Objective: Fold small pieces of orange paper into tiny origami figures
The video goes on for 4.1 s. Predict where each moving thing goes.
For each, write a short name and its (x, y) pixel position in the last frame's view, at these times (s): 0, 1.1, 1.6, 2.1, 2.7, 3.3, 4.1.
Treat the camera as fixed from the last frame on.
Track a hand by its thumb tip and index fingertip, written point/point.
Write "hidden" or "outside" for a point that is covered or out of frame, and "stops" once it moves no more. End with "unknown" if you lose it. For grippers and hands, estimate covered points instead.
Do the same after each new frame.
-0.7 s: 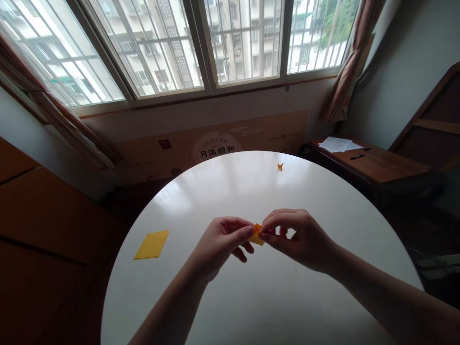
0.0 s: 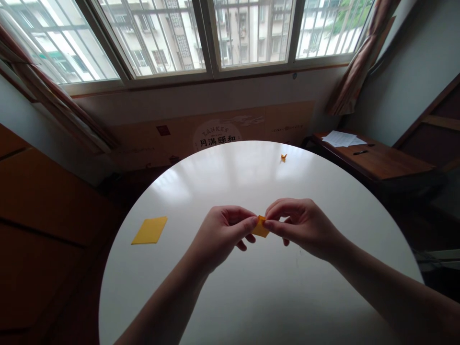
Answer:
small folded orange paper: (260, 226) (265, 224) (265, 223) (266, 223) (266, 224) (264, 222) (263, 213)
left hand: (263, 221)/(263, 225) (267, 221)/(266, 224) (265, 219)/(264, 224) (265, 218)/(264, 221) (268, 219)/(266, 221) (267, 218)/(267, 220) (263, 209)/(263, 212)
right hand: (264, 229)/(264, 229) (265, 221)/(269, 226) (264, 222)/(267, 223) (265, 222)/(269, 223) (265, 223)/(269, 223) (266, 222)/(269, 220) (261, 216)/(262, 217)

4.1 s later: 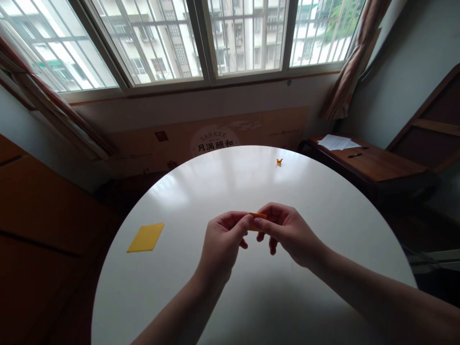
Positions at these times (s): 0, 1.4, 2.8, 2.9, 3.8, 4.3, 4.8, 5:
left hand: (256, 216)/(257, 218) (258, 216)/(258, 221) (249, 213)/(249, 218) (248, 213)/(248, 219) (253, 213)/(252, 221) (255, 219)/(253, 223) (250, 214)/(248, 215) (246, 211)/(244, 212)

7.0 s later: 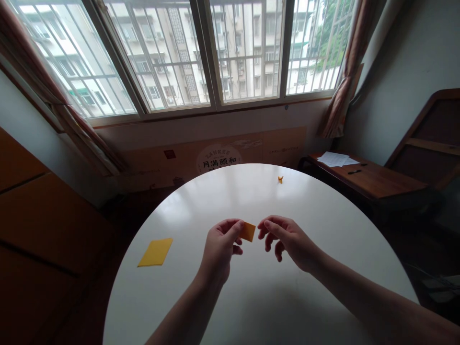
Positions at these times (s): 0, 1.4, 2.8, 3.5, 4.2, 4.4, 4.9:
small folded orange paper: (247, 231) (259, 236) (262, 243) (266, 245) (264, 240) (262, 236) (264, 250)
left hand: (246, 221)/(245, 224) (258, 232)/(257, 236) (260, 238)/(261, 244) (258, 239)/(260, 245) (259, 236)/(258, 243) (257, 232)/(254, 244) (260, 240)/(259, 252)
right hand: (262, 222)/(259, 231) (257, 239)/(254, 244) (259, 233)/(260, 236) (262, 235)/(262, 237) (261, 231)/(262, 233) (260, 232)/(260, 233) (260, 243)/(263, 243)

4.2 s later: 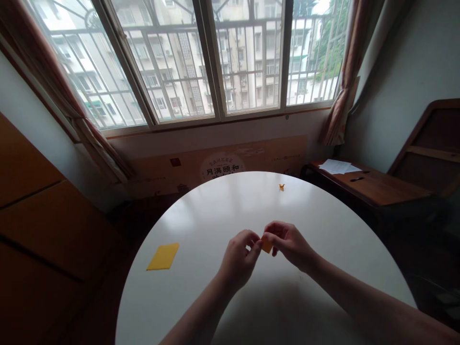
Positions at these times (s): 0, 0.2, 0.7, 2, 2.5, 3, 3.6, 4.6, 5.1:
small folded orange paper: (266, 244) (264, 240) (266, 254) (261, 251) (261, 250) (263, 245) (264, 247) (260, 240) (258, 240)
left hand: (261, 241)/(260, 247) (259, 237)/(256, 248) (262, 245)/(261, 256) (261, 242)/(256, 247) (260, 246)/(257, 249) (257, 248)/(257, 246) (262, 241)/(259, 246) (255, 239)/(259, 234) (255, 238)/(259, 232)
right hand: (263, 236)/(263, 238) (262, 237)/(262, 238) (262, 247)/(265, 248) (259, 242)/(260, 246) (258, 245)/(259, 247) (262, 238)/(261, 242) (260, 237)/(261, 241) (263, 236)/(262, 228) (262, 236)/(262, 232)

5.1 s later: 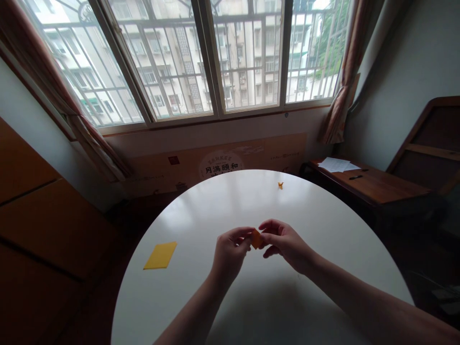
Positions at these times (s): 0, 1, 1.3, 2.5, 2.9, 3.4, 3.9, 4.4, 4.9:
small folded orange paper: (256, 239) (255, 257) (256, 259) (263, 262) stops
left hand: (253, 237)/(256, 231) (255, 256)/(259, 251) (265, 252)/(262, 249) (256, 277)/(269, 273) (260, 274)/(272, 273) (262, 278)/(271, 275) stops
right hand: (260, 235)/(260, 231) (261, 253)/(256, 253) (261, 259)/(257, 261) (270, 263)/(267, 265) (271, 262)/(269, 264) stops

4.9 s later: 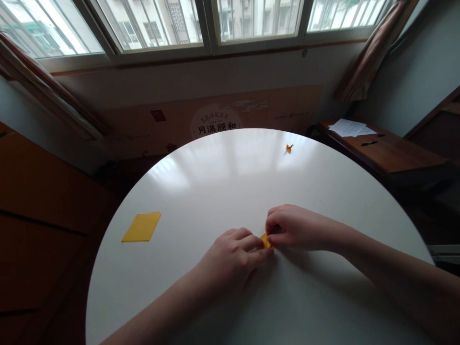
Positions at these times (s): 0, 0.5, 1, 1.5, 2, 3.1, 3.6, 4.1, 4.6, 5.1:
left hand: (263, 262)/(275, 255) (260, 262)/(271, 261) (260, 259)/(274, 248) (259, 259)/(272, 255) (259, 261)/(275, 250) (255, 260)/(273, 250) (272, 279)/(276, 248) (267, 278)/(272, 251) (273, 285)/(275, 250) (271, 284)/(275, 247)
right hand: (271, 240)/(272, 244) (271, 241)/(272, 244) (273, 239)/(273, 243) (271, 239)/(272, 243) (272, 239)/(272, 243) (274, 236)/(279, 237) (273, 236)/(270, 240) (271, 240)/(270, 247) (271, 237)/(270, 245) (272, 236)/(273, 246)

